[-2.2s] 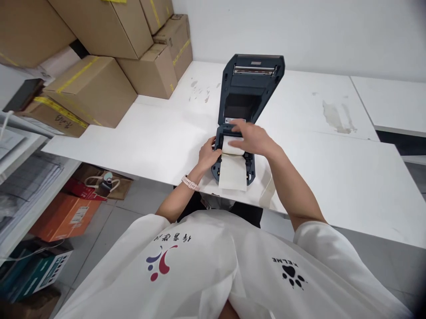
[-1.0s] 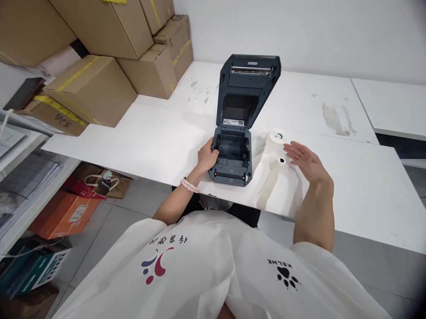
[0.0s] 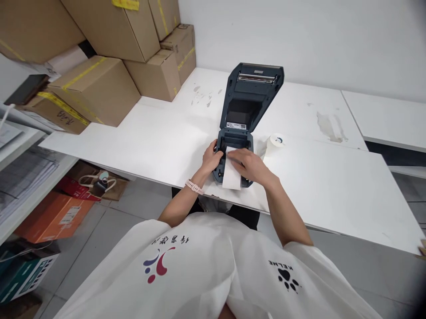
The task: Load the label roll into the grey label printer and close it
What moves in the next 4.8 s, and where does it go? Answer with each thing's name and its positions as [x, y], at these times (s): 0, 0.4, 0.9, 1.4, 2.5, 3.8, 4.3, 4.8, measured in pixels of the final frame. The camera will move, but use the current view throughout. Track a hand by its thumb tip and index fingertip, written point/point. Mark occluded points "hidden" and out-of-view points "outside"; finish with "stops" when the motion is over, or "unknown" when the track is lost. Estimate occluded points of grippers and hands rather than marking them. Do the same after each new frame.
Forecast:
grey label printer with hinged lid: [241, 127] [242, 126] [242, 126] [242, 125] hidden [237, 154] [237, 155] [241, 152]
left hand: [221, 154]/[222, 139] [227, 152]/[220, 137] [227, 152]/[220, 137] [228, 151]/[221, 137] [209, 149]/[211, 146] [225, 183]/[222, 192] [218, 179]/[215, 192] [210, 155]/[218, 143]
right hand: [234, 161]/[224, 156] [227, 196]/[224, 171] [236, 183]/[225, 173] [234, 187]/[226, 172] unknown

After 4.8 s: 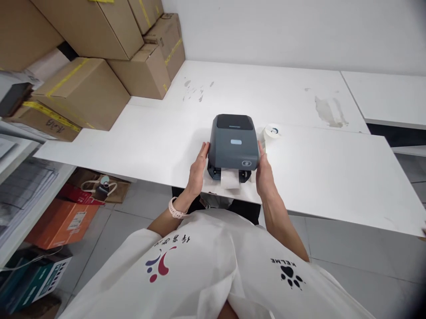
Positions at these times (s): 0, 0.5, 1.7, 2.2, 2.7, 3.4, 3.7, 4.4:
grey label printer with hinged lid: [234, 147] [235, 120] stops
large white label roll: [271, 136] [271, 136] [271, 136] [271, 136] [252, 138] [227, 142] [228, 144] [229, 145]
small thin white label roll: [229, 150] [229, 150] [293, 153] [286, 152] stops
left hand: [201, 153]/[210, 140] [221, 148]/[213, 129] [219, 145]/[212, 127] [216, 147]/[207, 127] [215, 148]/[207, 127] [215, 148]/[208, 127] [216, 146]/[208, 129] [222, 155]/[210, 140]
right hand: [263, 151]/[257, 138] [252, 110]/[261, 92] [287, 159]/[289, 151] [284, 146]/[286, 128] unknown

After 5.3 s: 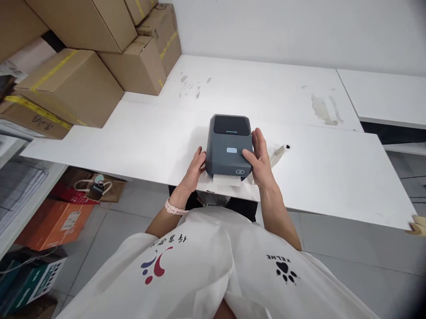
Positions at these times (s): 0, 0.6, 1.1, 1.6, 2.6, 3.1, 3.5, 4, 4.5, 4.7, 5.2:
grey label printer with hinged lid: [230, 146] [230, 148] [228, 149] [229, 148] [230, 147] [234, 120] [233, 116] [233, 111] [232, 118] stops
large white label roll: hidden hidden hidden hidden hidden [227, 142] [225, 142] [239, 135] [283, 118] [277, 121] [272, 123]
left hand: [203, 151]/[201, 145] [220, 163]/[214, 149] [216, 174]/[209, 170] [224, 182]/[221, 192] [200, 159]/[206, 147] [215, 142]/[211, 125] [212, 148]/[212, 130] stops
right hand: [243, 151]/[251, 129] [238, 161]/[242, 144] [239, 159]/[240, 144] [235, 156]/[250, 135] [261, 156]/[251, 142] [267, 86]/[269, 69] [223, 141]/[219, 126] [243, 149]/[230, 112] [277, 126]/[284, 106] [269, 129]/[275, 112] [281, 157]/[279, 149]

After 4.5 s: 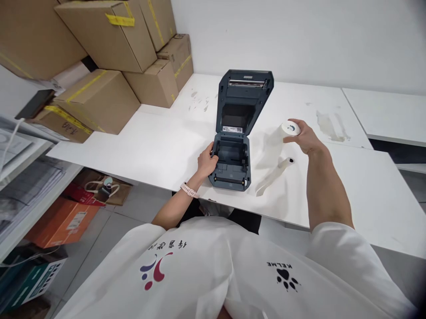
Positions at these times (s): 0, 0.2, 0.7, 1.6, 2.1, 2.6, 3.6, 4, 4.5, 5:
grey label printer with hinged lid: [236, 130] [236, 131] [237, 130] [237, 129] [237, 129] [237, 129] [238, 130] [237, 131] [235, 152] [232, 158]
large white label roll: [286, 133] [280, 135] [276, 137] stops
small thin white label roll: [287, 163] [287, 163] [288, 162] [225, 157] [226, 157] [227, 157] stops
left hand: [215, 158]/[214, 141] [215, 158]/[215, 141] [215, 158]/[215, 140] [216, 157]/[217, 140] [220, 155]/[216, 140] [223, 156]/[216, 141] [224, 155]/[216, 140] [231, 178]/[210, 155] [201, 164]/[202, 157] [225, 168]/[218, 156]
right hand: [280, 140]/[287, 121] [273, 143]/[279, 126] [284, 170]/[282, 162] [227, 166]/[221, 163] [227, 190]/[222, 175] [227, 190]/[222, 175] [226, 190]/[224, 176] [270, 132]/[279, 106] [285, 124]/[251, 120] [242, 168]/[250, 155]

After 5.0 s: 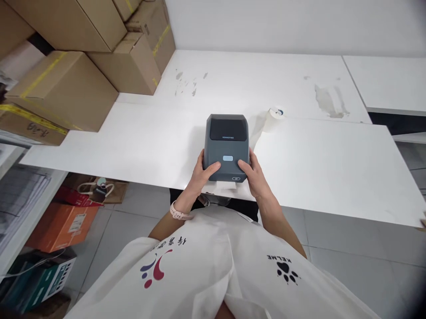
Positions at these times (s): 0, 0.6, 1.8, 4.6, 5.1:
grey label printer with hinged lid: [227, 148] [226, 148] [230, 130] [230, 114] [230, 113]
large white label roll: [274, 119] [274, 119] [274, 119] [224, 139] [223, 141]
left hand: [220, 161]/[212, 146] [220, 184]/[220, 199] [206, 136]/[203, 121] [211, 148]/[201, 124] [210, 148]/[202, 125]
right hand: [238, 159]/[246, 142] [238, 159]/[246, 143] [265, 123]/[261, 106] [226, 150]/[223, 136] [221, 151]/[217, 137]

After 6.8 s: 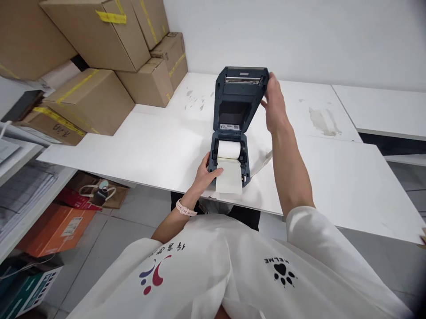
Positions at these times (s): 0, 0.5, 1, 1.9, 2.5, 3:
grey label printer with hinged lid: [234, 126] [232, 152] [232, 154] stops
left hand: [224, 166]/[211, 150] [202, 161]/[202, 154] [218, 165]/[211, 153] [225, 187]/[220, 199] [209, 168]/[208, 157] [203, 168]/[208, 156]
right hand: [271, 80]/[258, 77] [248, 156]/[250, 134] [242, 168]/[246, 155] [241, 170]/[244, 158] [234, 161]/[252, 143] [257, 163]/[252, 151]

